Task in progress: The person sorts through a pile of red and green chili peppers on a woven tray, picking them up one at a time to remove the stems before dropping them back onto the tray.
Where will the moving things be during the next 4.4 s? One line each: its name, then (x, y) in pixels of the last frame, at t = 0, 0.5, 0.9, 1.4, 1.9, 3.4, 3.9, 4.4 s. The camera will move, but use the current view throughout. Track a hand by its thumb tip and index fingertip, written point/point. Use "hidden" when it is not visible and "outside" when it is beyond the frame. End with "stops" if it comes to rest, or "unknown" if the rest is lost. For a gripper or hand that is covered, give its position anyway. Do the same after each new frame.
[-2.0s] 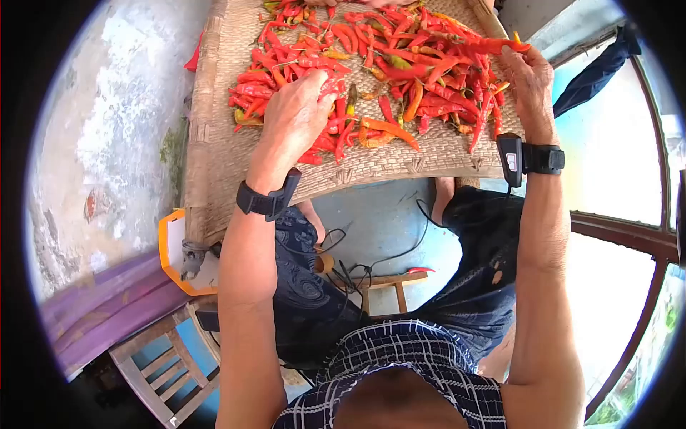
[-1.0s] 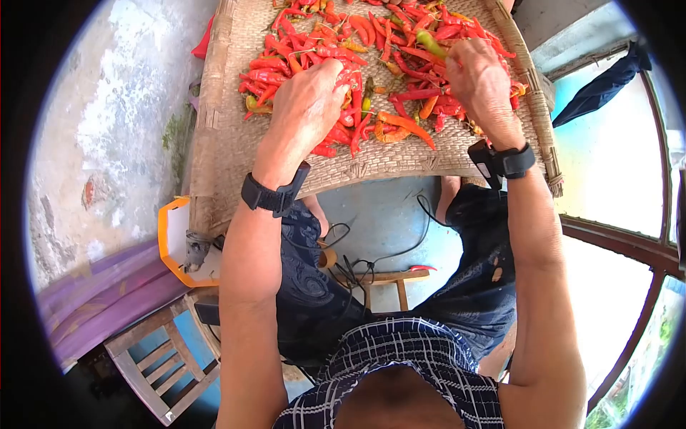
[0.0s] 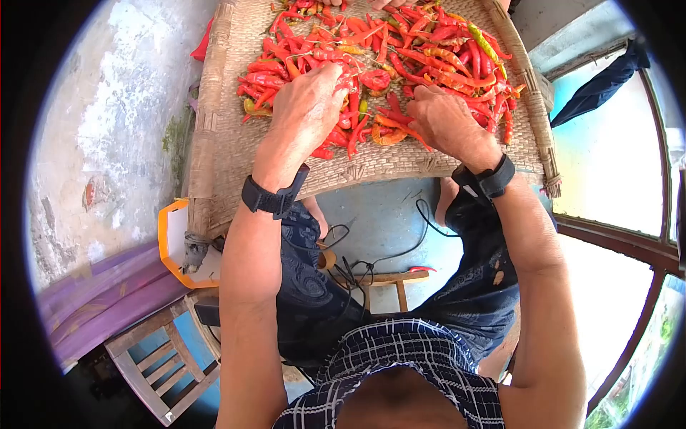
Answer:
red chili pepper: hidden (506, 31) (500, 51) (500, 51) (500, 51) hidden hidden hidden
green chili pepper with dark end: (363, 102) (363, 102) (363, 102) (363, 102) hidden (463, 42) (493, 56) (493, 56)
left hand: (344, 88)/(337, 74) (346, 90)/(339, 74) (347, 92)/(338, 78) (340, 90)/(331, 76) (346, 92)/(337, 81) (354, 100)/(352, 84) (351, 101)/(349, 87) (347, 101)/(341, 88)
right hand: (414, 122)/(420, 115) (490, 48)/(499, 47) (388, 85)/(389, 75) (396, 46)/(398, 40) (372, 107)/(362, 101) (470, 53)/(470, 38) (375, 100)/(373, 94) (391, 55)/(399, 59)

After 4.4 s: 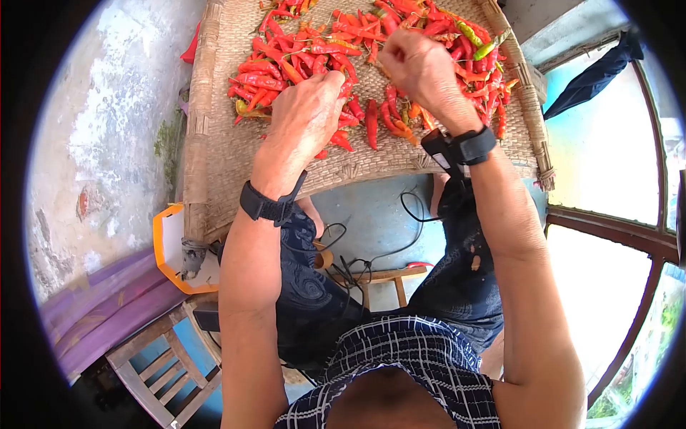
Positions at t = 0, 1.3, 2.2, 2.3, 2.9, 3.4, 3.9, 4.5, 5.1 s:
red chili pepper: (372, 122) (372, 122) (372, 122) (372, 122) (372, 122) (372, 122) (365, 120) (461, 27) hidden
left hand: (340, 99)/(334, 87) (349, 98)/(344, 81) stops
right hand: (383, 52)/(392, 56) (394, 87)/(393, 82) (400, 106)/(408, 106) (406, 94)/(412, 94) (391, 111)/(406, 108) (436, 38)/(438, 42) (364, 131)/(369, 116) (448, 64)/(457, 49) (431, 76)/(428, 70)

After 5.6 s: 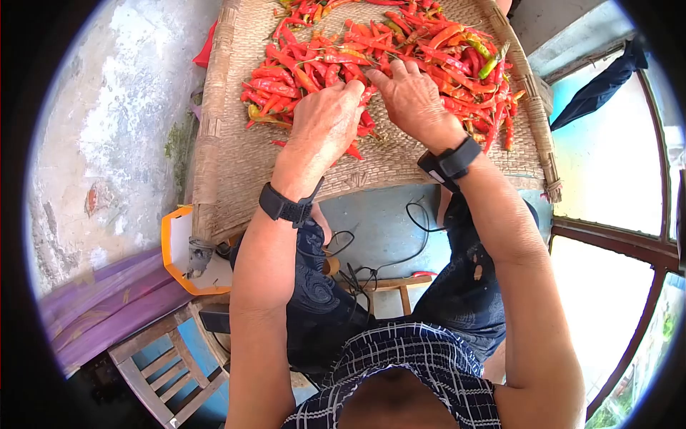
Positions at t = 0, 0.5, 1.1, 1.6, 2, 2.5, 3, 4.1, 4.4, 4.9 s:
wrinkled red chili pepper: hidden hidden (366, 74) (350, 69) (341, 71) (357, 76) (329, 64) (318, 59) (323, 61) (296, 52)
red chili pepper: hidden hidden (386, 116) (383, 104) (459, 34) hidden hidden hidden hidden hidden
olive-yellow chili pepper: hidden hidden hidden hidden hidden hidden hidden (382, 100) (447, 30) (472, 46)
left hand: (359, 107)/(354, 96) (344, 102)/(339, 90) (376, 87)/(366, 73) (364, 74)/(355, 70) (363, 79)/(357, 73) (374, 83)/(368, 78) (352, 68)/(350, 67) (338, 59)/(339, 60) (345, 63)/(344, 62) (317, 51)/(319, 54)
right hand: (386, 90)/(377, 76) (386, 92)/(383, 84) (445, 69)/(441, 46) (400, 99)/(399, 98) (465, 36)/(467, 32) (387, 98)/(383, 74) (457, 26)/(462, 5) (386, 80)/(379, 72) (463, 29)/(461, 13) (359, 92)/(362, 77)

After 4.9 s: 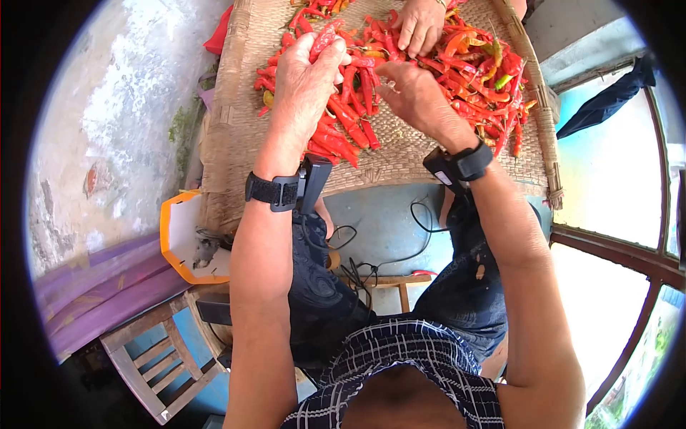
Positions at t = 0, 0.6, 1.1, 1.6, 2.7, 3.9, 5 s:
wrinkled red chili pepper: (323, 41) (320, 42) (344, 59) (362, 70) (377, 67) hidden hidden
red chili pepper: hidden (353, 78) (375, 59) (426, 41) hidden hidden hidden
left hand: (346, 41)/(345, 45) (338, 44)/(340, 52) (377, 64)/(368, 60) (376, 90)/(376, 74) (390, 77)/(386, 74) (376, 70)/(376, 71) (374, 113)/(370, 106)
right hand: (378, 87)/(382, 73) (359, 90)/(358, 75) (383, 74)/(377, 81) (440, 58)/(444, 62) (499, 46)/(506, 36) (397, 85)/(385, 66) (450, 104)/(447, 87)

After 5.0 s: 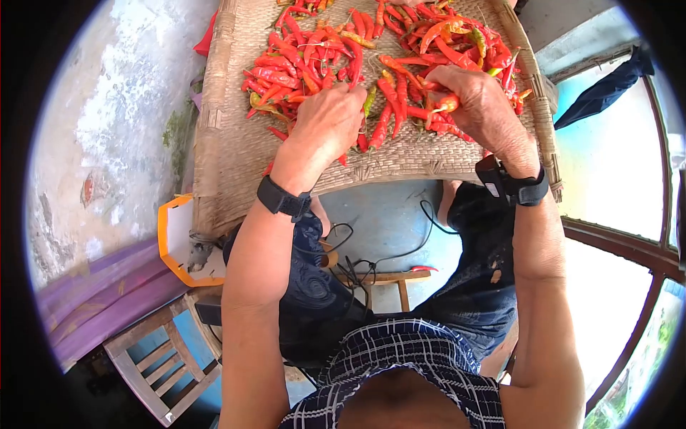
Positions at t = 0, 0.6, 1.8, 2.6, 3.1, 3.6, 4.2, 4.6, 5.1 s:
red-orange chili pepper: (444, 104) (464, 115) hidden hidden hidden hidden hidden hidden hidden
pair of red chili peppers: hidden hidden hidden hidden (471, 40) (512, 32) (544, 49) hidden hidden
slender green chili pepper: (369, 101) (369, 101) (369, 101) (369, 101) hidden hidden (363, 98) (364, 79) (358, 65)
red chili pepper: hidden hidden hidden hidden hidden hidden hidden (337, 137) (380, 85)
left hand: (361, 109)/(357, 102) (384, 136)/(378, 118) (336, 105)/(346, 96) (321, 109)/(316, 97) (348, 117)/(342, 108) (345, 115)/(342, 103) (337, 113)/(338, 98) (355, 98)/(346, 87) (386, 71)/(376, 71)
right hand: (439, 96)/(434, 79) (468, 114)/(453, 97) (401, 95)/(405, 84) (381, 87)/(375, 67) (474, 48)/(473, 32) (518, 50)/(517, 38) (559, 57)/(565, 47) (526, 57)/(532, 44) (385, 104)/(386, 98)

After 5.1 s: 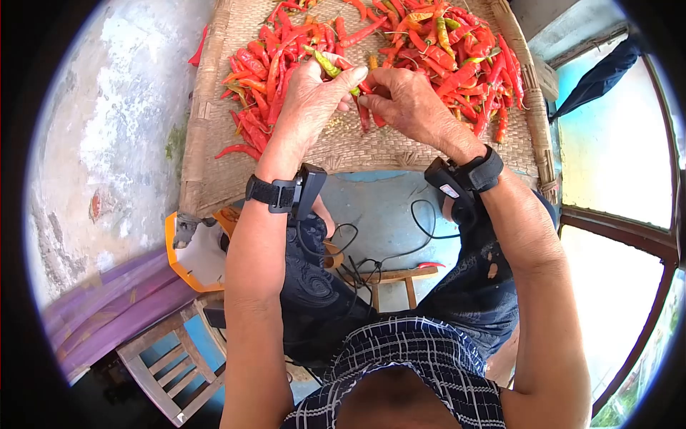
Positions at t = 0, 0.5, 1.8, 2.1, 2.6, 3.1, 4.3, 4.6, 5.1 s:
slender green chili pepper: (330, 68) (329, 66) (466, 20) (463, 27) (457, 40) stops
red chili pepper: (360, 84) (373, 92) hidden hidden hidden hidden hidden hidden hidden
red chili pepper: hidden hidden hidden hidden hidden (354, 57) (452, 5) hidden hidden
red chili pepper: hidden hidden hidden hidden hidden hidden (328, 77) (341, 73) (364, 70)
left hand: (363, 70)/(355, 70) (356, 63)/(355, 61) (296, 84)/(284, 74) (299, 90)/(285, 83) (315, 101)/(305, 98) (359, 64)/(363, 66) (323, 81)/(318, 65) (337, 93)/(326, 77) (366, 83)/(360, 75)
right hand: (367, 103)/(369, 97) (382, 104)/(393, 89) (488, 35)/(494, 21) (431, 47)/(429, 33) (395, 84)/(395, 74) (369, 81)/(378, 77) (446, 3)/(433, 16) (437, 13)/(423, 20) (370, 76)/(373, 68)

